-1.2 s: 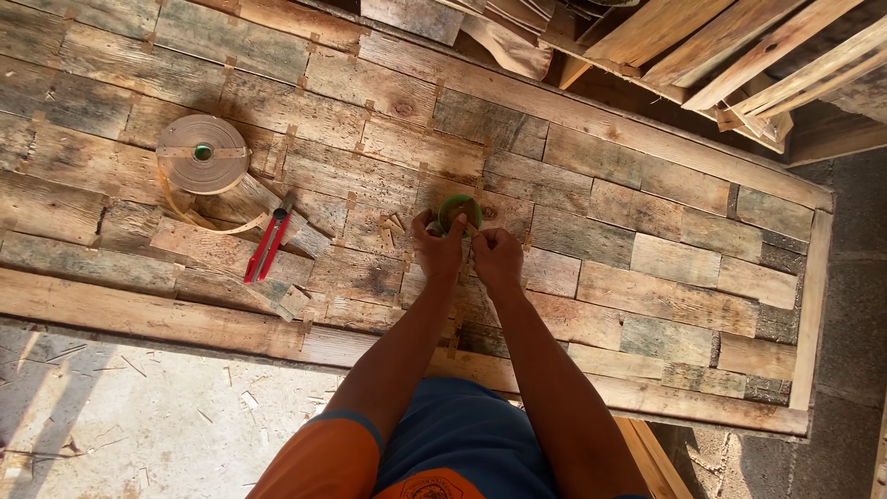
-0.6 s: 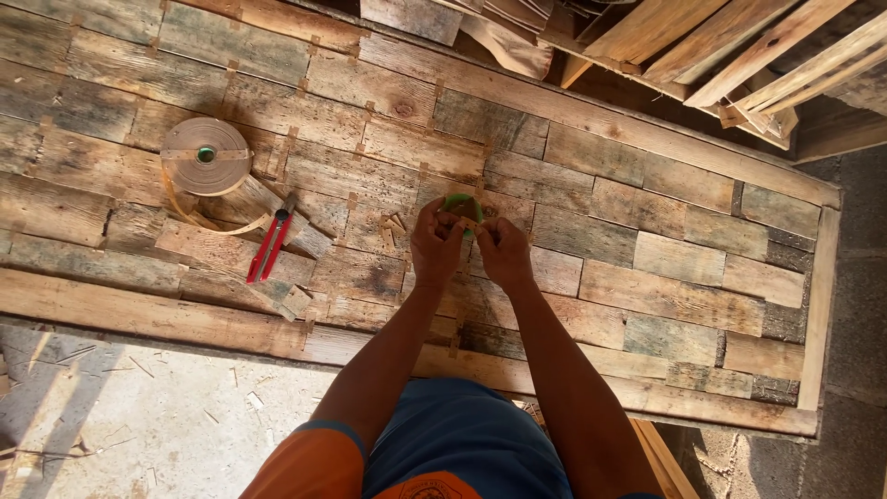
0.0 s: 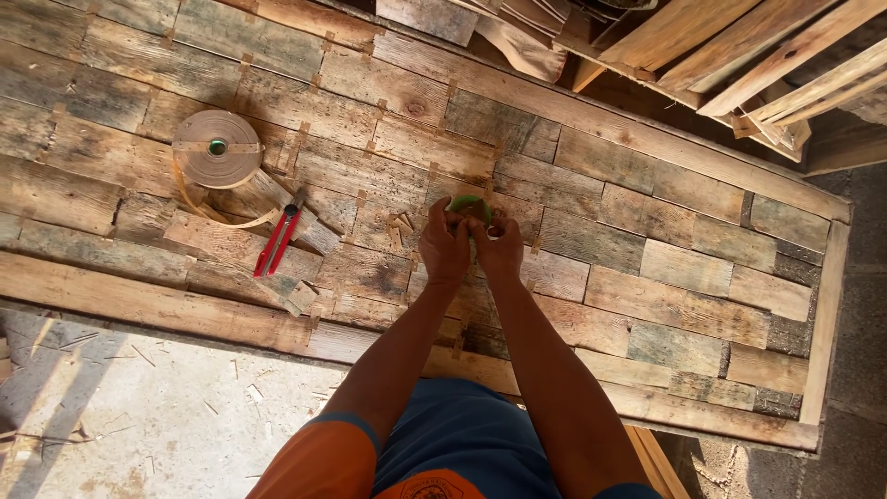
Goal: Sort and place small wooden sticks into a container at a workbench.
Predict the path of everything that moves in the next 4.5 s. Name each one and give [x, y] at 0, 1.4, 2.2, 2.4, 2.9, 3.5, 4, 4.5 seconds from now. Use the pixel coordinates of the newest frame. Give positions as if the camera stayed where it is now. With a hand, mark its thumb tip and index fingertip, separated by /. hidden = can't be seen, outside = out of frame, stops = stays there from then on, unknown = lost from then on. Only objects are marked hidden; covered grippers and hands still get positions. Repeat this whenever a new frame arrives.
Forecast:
small brown tape strip: [474, 222] [562, 191] [549, 141] stops
left hand: [463, 217]/[447, 197] [460, 285]/[443, 274] [561, 229]/[558, 206] [566, 207]/[565, 175] [559, 197]/[552, 158] [566, 197]/[554, 150] [558, 201]/[547, 154] [561, 200]/[548, 152]
right hand: [471, 222]/[493, 222] [558, 193]/[558, 198] [550, 142]/[555, 144] [550, 141]/[555, 142] [548, 142]/[553, 143] [547, 138]/[549, 133] [541, 139]/[553, 133] [547, 136]/[562, 128]

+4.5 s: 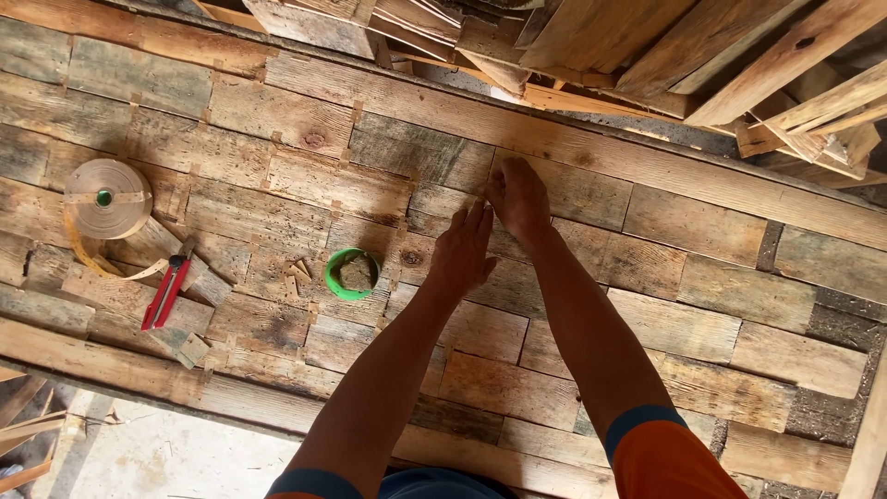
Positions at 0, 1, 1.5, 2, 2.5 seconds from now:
small brown tape strip: hidden hidden [288, 277] [316, 310] [361, 322]
left hand: [498, 264]/[484, 206] [311, 366]/[318, 367] [303, 271]/[303, 273] [320, 307]/[326, 307] [345, 328]/[346, 311]
right hand: [479, 189]/[499, 180] [487, 230]/[493, 218] [445, 406]/[451, 394] [379, 391]/[384, 382] [369, 324]/[373, 319]

